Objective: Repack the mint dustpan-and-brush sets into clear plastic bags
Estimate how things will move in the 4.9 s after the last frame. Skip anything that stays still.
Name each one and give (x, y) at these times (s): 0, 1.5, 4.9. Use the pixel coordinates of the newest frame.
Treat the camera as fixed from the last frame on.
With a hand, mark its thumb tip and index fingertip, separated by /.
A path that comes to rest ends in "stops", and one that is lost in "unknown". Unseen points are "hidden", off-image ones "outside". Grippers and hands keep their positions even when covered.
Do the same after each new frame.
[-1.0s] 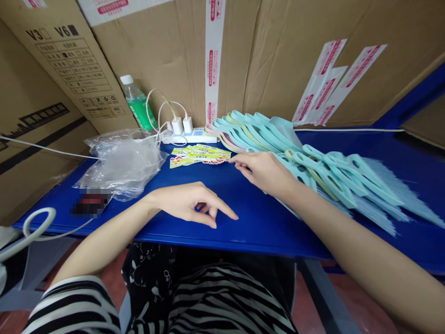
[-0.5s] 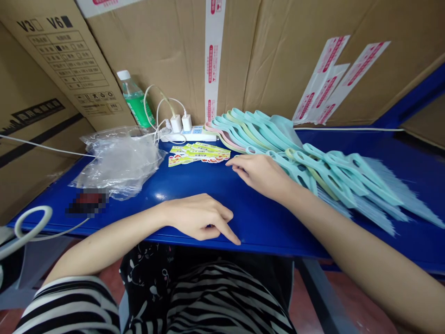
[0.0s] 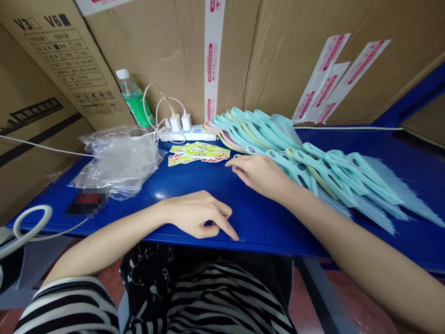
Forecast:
left hand: (216, 226)/(235, 245) (211, 183)/(201, 187) (198, 172)/(194, 173)
right hand: (238, 168)/(224, 168) (228, 171)/(239, 179) (223, 170)/(232, 177)

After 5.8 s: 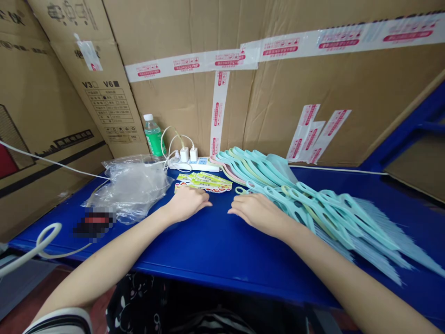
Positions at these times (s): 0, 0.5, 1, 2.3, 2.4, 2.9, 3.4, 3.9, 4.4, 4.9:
left hand: (209, 203)/(200, 207) (208, 203)/(200, 204) (204, 201)/(207, 199) (208, 202)/(201, 205) stops
right hand: (228, 209)/(238, 217) (239, 206)/(247, 210) (238, 200)/(241, 207) (241, 208)/(235, 214) (245, 209)/(235, 215) (242, 207)/(232, 208) (246, 203)/(232, 202) (252, 199)/(236, 197) (251, 201)/(238, 200) (250, 205)/(236, 202)

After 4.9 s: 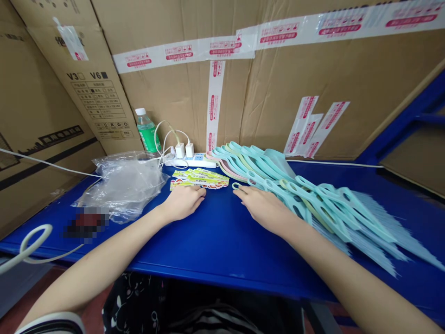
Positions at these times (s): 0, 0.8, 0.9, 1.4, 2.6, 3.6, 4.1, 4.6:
left hand: (200, 197)/(199, 201) (197, 192)/(196, 194) (195, 190)/(194, 191) (195, 188)/(192, 191) (197, 192)/(201, 193) stops
right hand: (247, 201)/(233, 198) (250, 201)/(235, 200) (252, 197)/(235, 197) (247, 180)/(247, 188) (270, 175)/(257, 180) (262, 176)/(256, 182) (263, 184)/(240, 178) (256, 194)/(228, 189)

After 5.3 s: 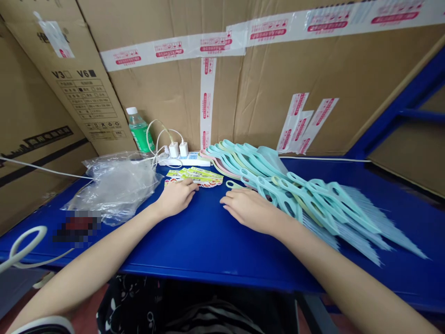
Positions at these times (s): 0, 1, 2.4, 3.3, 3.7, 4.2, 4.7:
mint dustpan: (268, 159) (285, 157) (212, 197) (217, 238) (208, 236) (214, 239) (212, 237)
mint hand brush: (326, 199) (326, 199) (352, 207) (244, 195) (237, 205) (228, 212) (225, 225)
left hand: (191, 192)/(196, 192) (267, 152)/(265, 158) (181, 206)/(190, 213) (193, 232)/(198, 246) (187, 205)/(181, 213) (191, 206)/(180, 219) (192, 211)/(187, 219)
right hand: (225, 206)/(225, 210) (233, 208)/(222, 211) (312, 177)/(315, 177) (205, 207)/(203, 213) (191, 225)/(191, 220) (197, 229)/(192, 216) (208, 231)/(195, 207)

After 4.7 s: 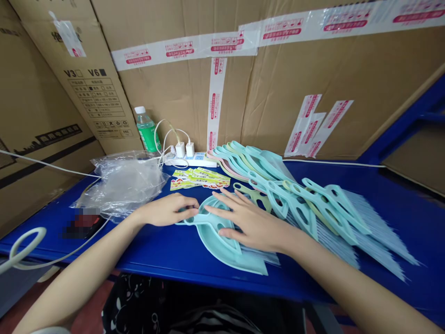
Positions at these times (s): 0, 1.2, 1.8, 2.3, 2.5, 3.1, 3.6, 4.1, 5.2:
mint hand brush: (233, 227) (222, 232) stops
right hand: (217, 233)/(203, 208) (206, 242)/(201, 201) (206, 244)/(200, 201) (205, 245)/(200, 202) (205, 245)/(200, 202) (206, 240)/(200, 202) (220, 219)/(213, 202) (228, 219)/(228, 217) (227, 211)/(229, 220)

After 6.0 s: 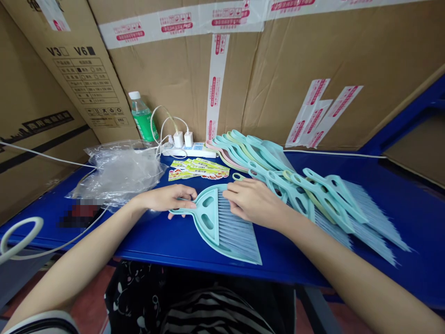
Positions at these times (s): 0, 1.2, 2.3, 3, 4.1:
right hand: (234, 198)/(231, 203) (217, 203)/(224, 211) (223, 206)/(221, 208) (229, 210)/(219, 205) (232, 212)/(239, 224)

